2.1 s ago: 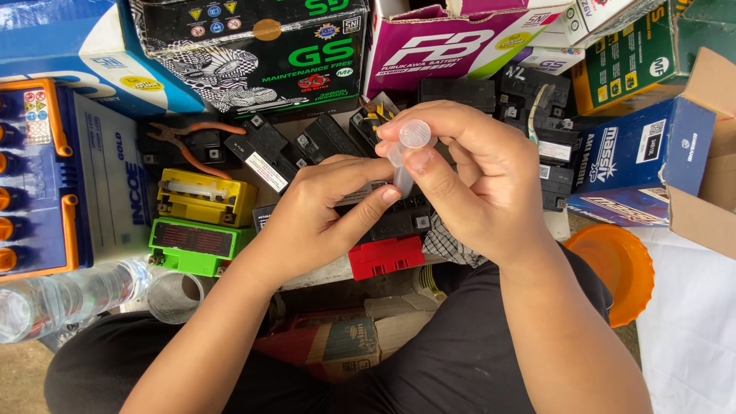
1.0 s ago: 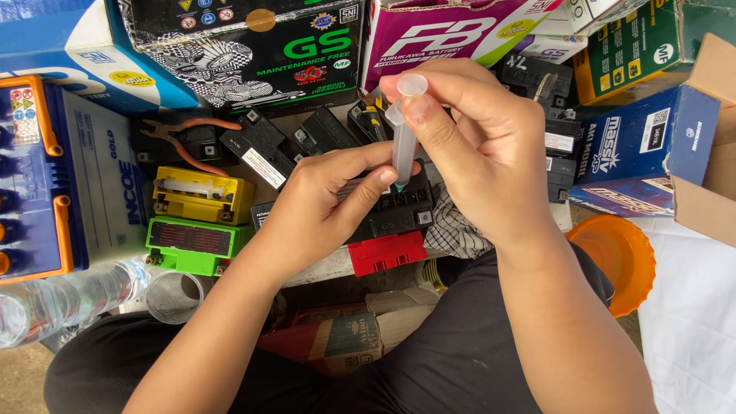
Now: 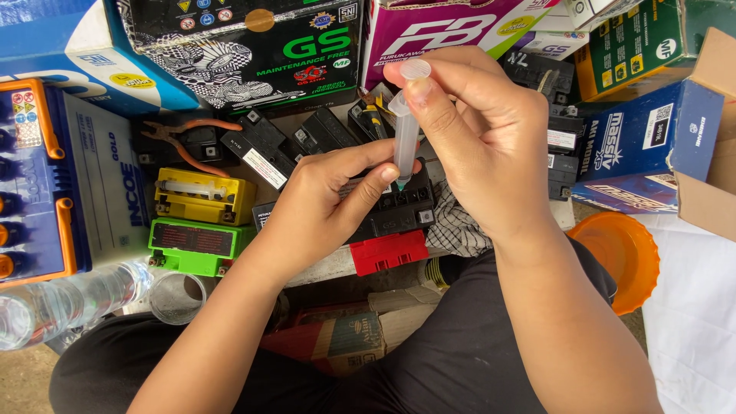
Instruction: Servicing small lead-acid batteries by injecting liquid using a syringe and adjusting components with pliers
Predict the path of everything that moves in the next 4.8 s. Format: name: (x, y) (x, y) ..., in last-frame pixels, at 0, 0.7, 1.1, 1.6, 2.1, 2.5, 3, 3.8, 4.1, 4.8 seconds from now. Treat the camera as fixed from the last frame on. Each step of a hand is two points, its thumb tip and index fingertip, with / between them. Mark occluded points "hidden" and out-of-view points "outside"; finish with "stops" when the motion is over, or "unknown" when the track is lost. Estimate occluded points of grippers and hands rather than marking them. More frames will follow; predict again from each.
right hand: (412, 91)/(396, 70) (413, 93)/(401, 73) (415, 102)/(402, 82) (415, 112)/(401, 89) (408, 117)/(397, 95) (410, 109)/(402, 87) (411, 107)/(398, 85) (417, 100)/(402, 76) (419, 98)/(402, 74) (416, 97)/(405, 70)

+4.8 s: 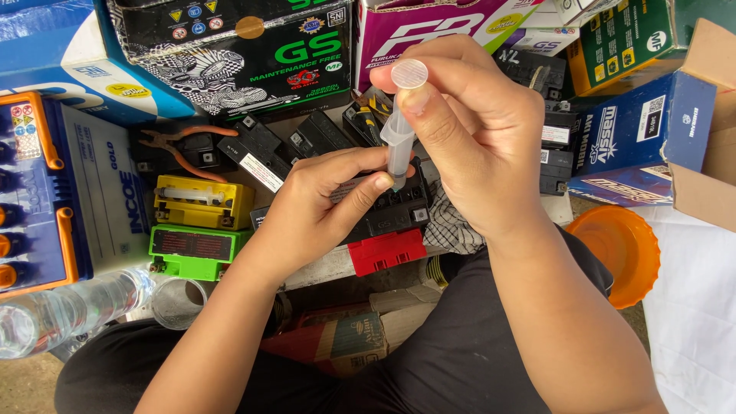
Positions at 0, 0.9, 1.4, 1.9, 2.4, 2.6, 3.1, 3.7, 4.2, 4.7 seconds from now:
clear plastic syringe: (401, 130) (542, 115) outside outside outside outside outside (506, 164) (489, 171) (470, 191)
left hand: (387, 187)/(399, 161) (378, 171)/(393, 126) (395, 182)/(406, 142) (365, 147)/(365, 127) (375, 179)/(379, 144) (369, 193)/(372, 158) (390, 199)/(405, 172) (375, 188)/(398, 159) (381, 187)/(401, 161) (381, 188)/(406, 165)
right hand: (401, 98)/(390, 72) (601, 113)/(558, 32) outside outside outside outside outside (557, 138)/(554, 83) (526, 153)/(523, 99) (498, 179)/(490, 143)

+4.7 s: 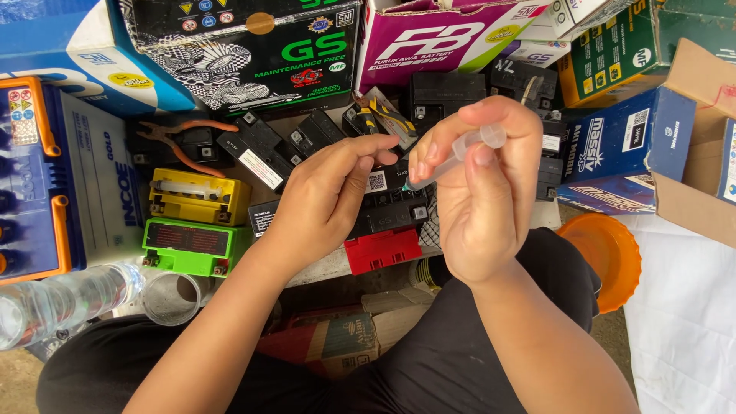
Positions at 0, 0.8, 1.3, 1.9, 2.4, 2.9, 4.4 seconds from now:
clear plastic syringe: (453, 160) (447, 163) (423, 180) (416, 169) (421, 164) stops
left hand: (365, 164)/(390, 141) (368, 174)/(395, 158) (382, 199)/(397, 181) (393, 204)/(406, 177) (395, 197)/(408, 168) stops
right hand: (481, 147)/(473, 111) (474, 152)/(468, 119) (438, 182)/(431, 153) (425, 163)/(426, 129) (433, 160)/(422, 136) (428, 159)/(418, 130) (429, 154)/(423, 132)

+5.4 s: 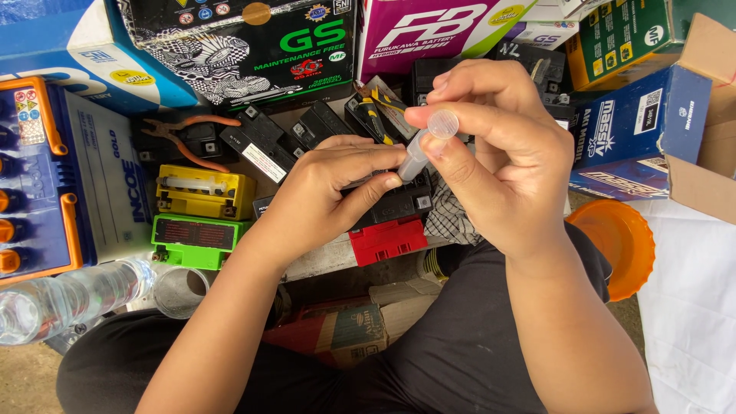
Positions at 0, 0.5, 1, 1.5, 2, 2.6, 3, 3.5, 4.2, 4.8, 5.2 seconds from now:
right hand: (426, 142)/(418, 116) (428, 140)/(420, 115) (429, 140)/(421, 113) (429, 140)/(421, 113) (429, 137)/(424, 114) (431, 139)/(423, 116) (432, 139)/(425, 111) (435, 136)/(430, 108) stops

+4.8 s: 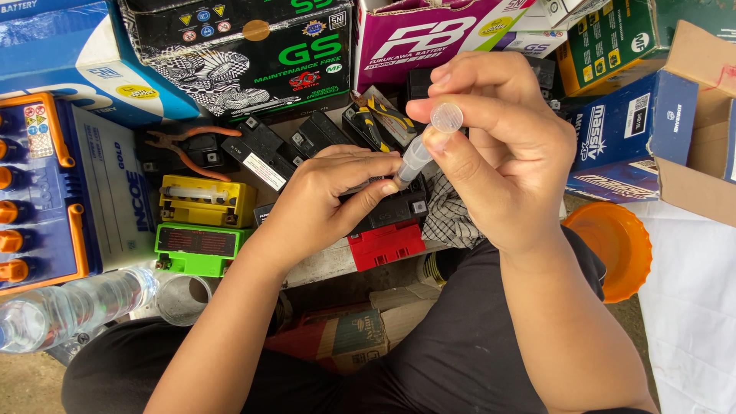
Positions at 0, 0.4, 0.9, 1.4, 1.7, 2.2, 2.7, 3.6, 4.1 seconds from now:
right hand: (429, 138)/(420, 112) (429, 138)/(420, 111) (429, 133)/(420, 108) (430, 134)/(420, 107) (429, 134)/(423, 109) (433, 134)/(423, 107) (435, 131)/(426, 104) stops

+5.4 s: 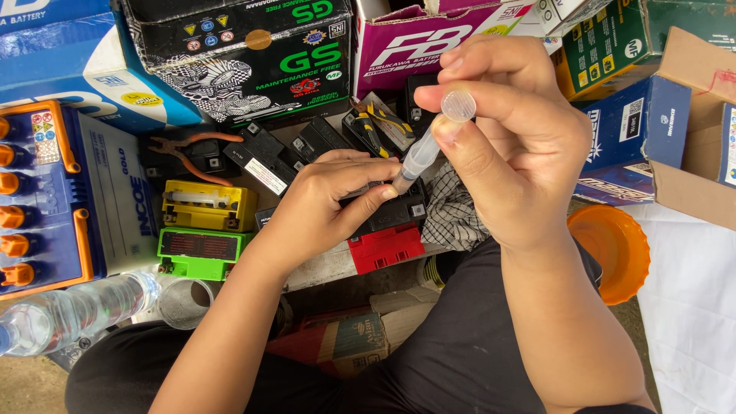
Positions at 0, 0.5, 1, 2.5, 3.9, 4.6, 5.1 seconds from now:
clear plastic syringe: (425, 147) (427, 146) (429, 145) (433, 140) (438, 138) (443, 135) (440, 141)
right hand: (438, 127)/(429, 99) (441, 124)/(430, 96) (443, 122)/(432, 93) (450, 113)/(438, 83) (457, 106)/(446, 73) (464, 107)/(455, 70) (463, 114)/(444, 72)

